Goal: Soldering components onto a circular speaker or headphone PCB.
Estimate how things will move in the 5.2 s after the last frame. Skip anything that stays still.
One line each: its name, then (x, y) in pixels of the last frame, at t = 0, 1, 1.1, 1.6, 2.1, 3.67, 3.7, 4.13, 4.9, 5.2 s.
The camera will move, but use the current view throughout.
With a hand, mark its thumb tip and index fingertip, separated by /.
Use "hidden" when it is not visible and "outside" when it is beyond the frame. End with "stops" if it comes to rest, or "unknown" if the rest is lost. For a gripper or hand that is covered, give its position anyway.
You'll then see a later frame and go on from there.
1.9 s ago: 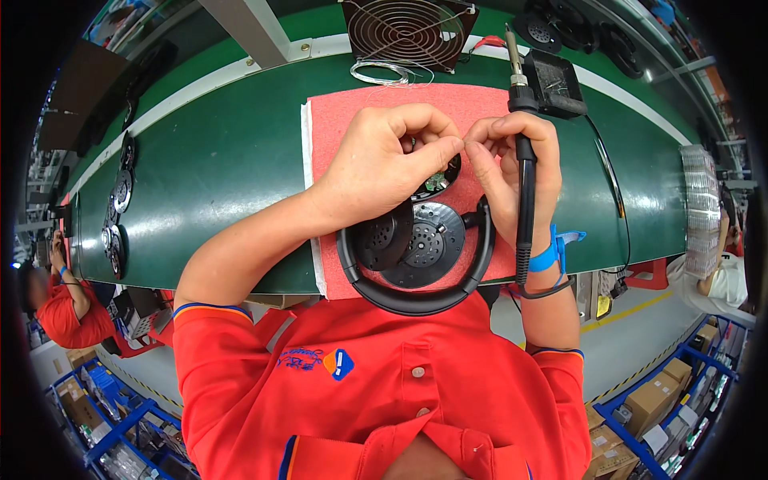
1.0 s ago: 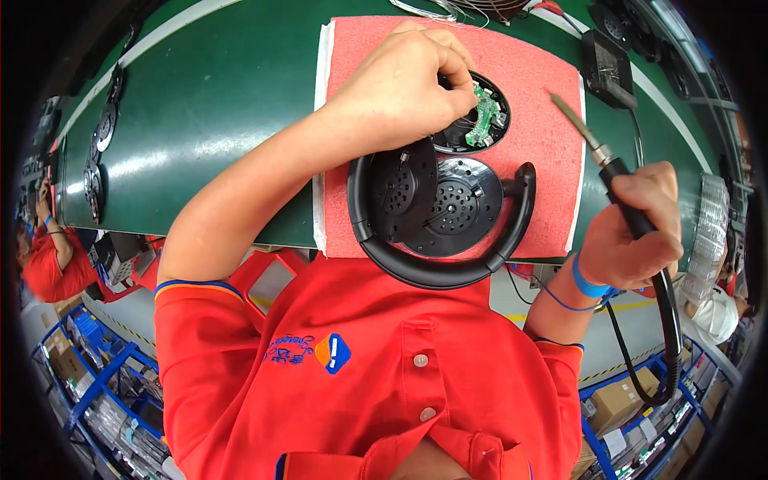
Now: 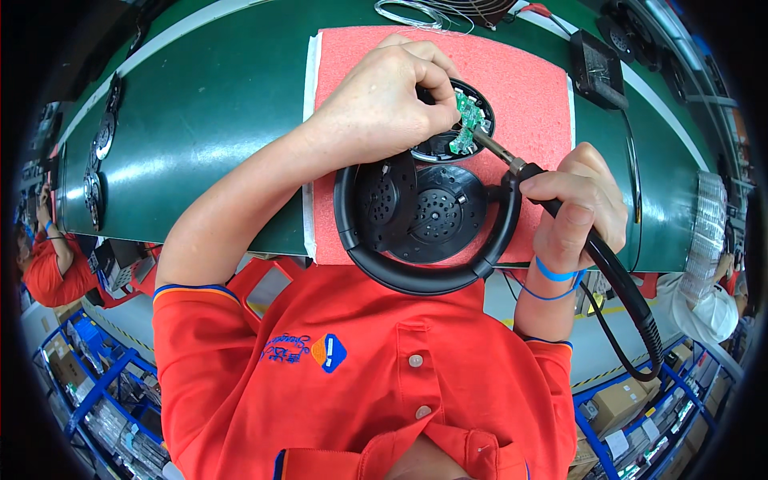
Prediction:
black-handled soldering iron: (557, 204) (561, 205) (562, 205) (573, 206) (564, 202) (561, 203) (561, 203) (561, 207) (551, 202) (559, 207)
right hand: (556, 189)/(536, 183) (567, 193)/(541, 186) (569, 193)/(541, 185) (597, 199)/(554, 181) (583, 192)/(541, 177) (562, 180)/(542, 179) (562, 180)/(543, 180) (553, 179)/(540, 185) (534, 172)/(525, 181) (550, 180)/(539, 186)

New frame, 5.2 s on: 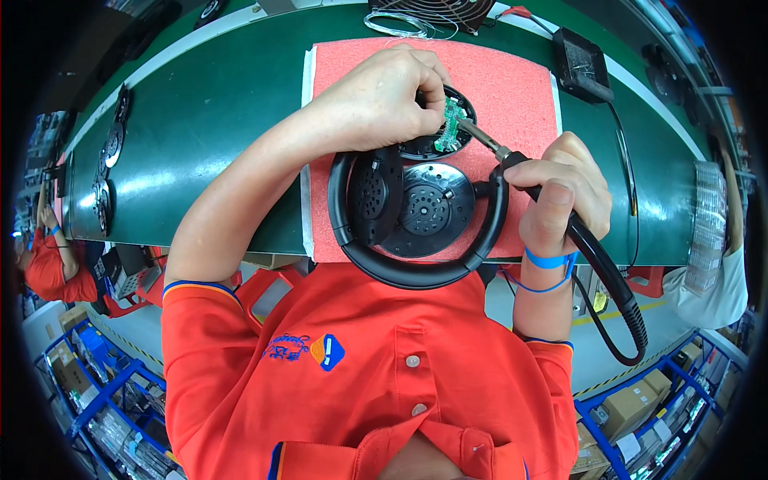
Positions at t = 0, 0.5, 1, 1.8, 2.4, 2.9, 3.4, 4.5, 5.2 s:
black-handled soldering iron: (542, 194) (546, 195) (538, 196) (587, 188) (564, 265) (655, 88) (644, 82) (605, 152) (617, 155)
black headphones with green circuit board: (418, 194) (418, 194) (418, 194) (418, 194) (475, 176) (636, 36) (627, 35) stops
round black speaker plate: (375, 193) (376, 193) (374, 197) (389, 196) (453, 173) hidden hidden hidden hidden
black headphones with green circuit board: hidden hidden hidden hidden hidden (112, 52) (112, 52) (146, 29) (294, 144)
right hand: (530, 168)/(522, 177) (539, 170)/(528, 179) (517, 171)/(511, 178) (598, 234)/(572, 170) (522, 274)/(537, 281) (636, 68)/(646, 54) (632, 75)/(634, 58) (590, 145)/(595, 132) (595, 135)/(601, 133)

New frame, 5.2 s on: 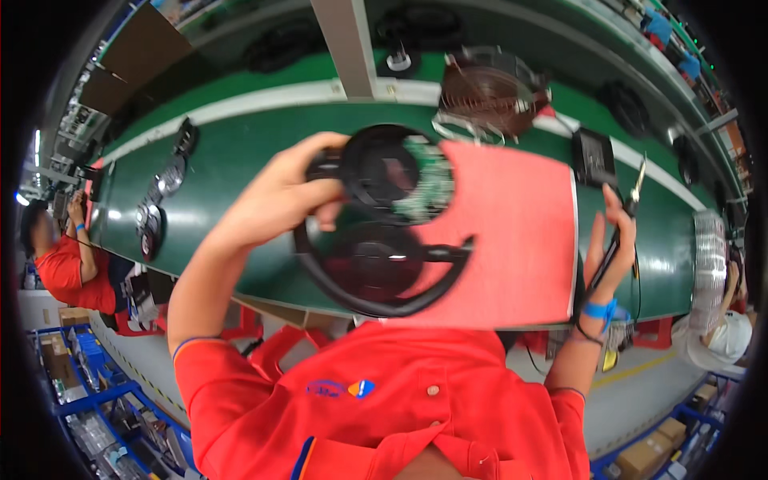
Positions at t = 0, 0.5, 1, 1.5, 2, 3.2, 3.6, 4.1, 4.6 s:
black-handled soldering iron: (619, 230) (606, 239) (559, 234) (532, 218) (547, 216) (550, 213) (534, 220) (536, 220) (578, 209)
black headphones with green circuit board: (382, 228) (471, 256) (486, 246) (464, 251) (457, 261) stops
round black speaker plate: (186, 136) (186, 136) (186, 136) (181, 147) (383, 253) (413, 255) (410, 258) (404, 264) (402, 268)
left hand: (337, 182)/(348, 153) (472, 211)/(472, 186) (344, 167)/(349, 154) (215, 151)/(213, 147) (455, 217)/(453, 214) (486, 209)/(486, 207) (486, 210)/(483, 207) (481, 215)/(481, 207) (457, 192)/(459, 188)
right hand: (602, 216)/(606, 214) (582, 219)/(590, 215) (538, 233)/(538, 220) (509, 218)/(505, 204) (506, 217)/(516, 198) (504, 212)/(525, 195) (494, 220)/(510, 201) (496, 220)/(510, 203) (563, 221)/(558, 184)

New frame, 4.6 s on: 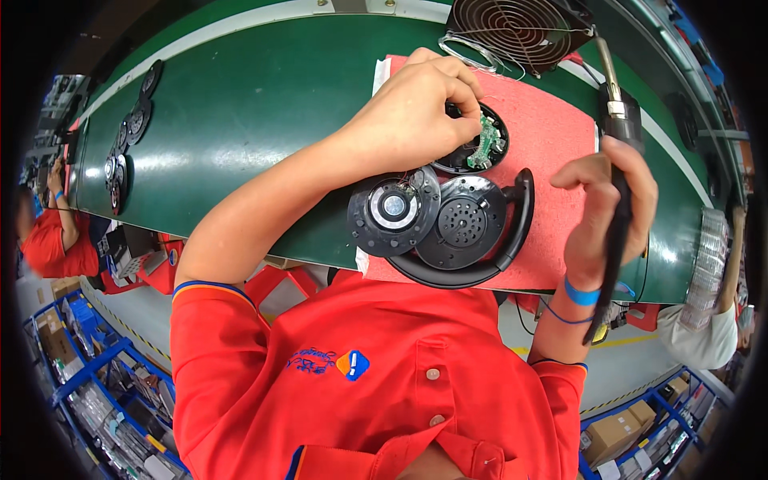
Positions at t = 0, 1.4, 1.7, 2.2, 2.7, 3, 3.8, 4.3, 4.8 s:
black-handled soldering iron: (623, 174) (562, 208) (562, 208) (569, 215) stops
right hand: (605, 184)/(600, 137) (568, 189)/(543, 185) (553, 180)/(540, 186) (571, 190)/(551, 190) (571, 188)/(550, 190) (573, 189)/(552, 191) (583, 194)/(558, 193) (579, 192)/(556, 193) (575, 190)/(554, 193)

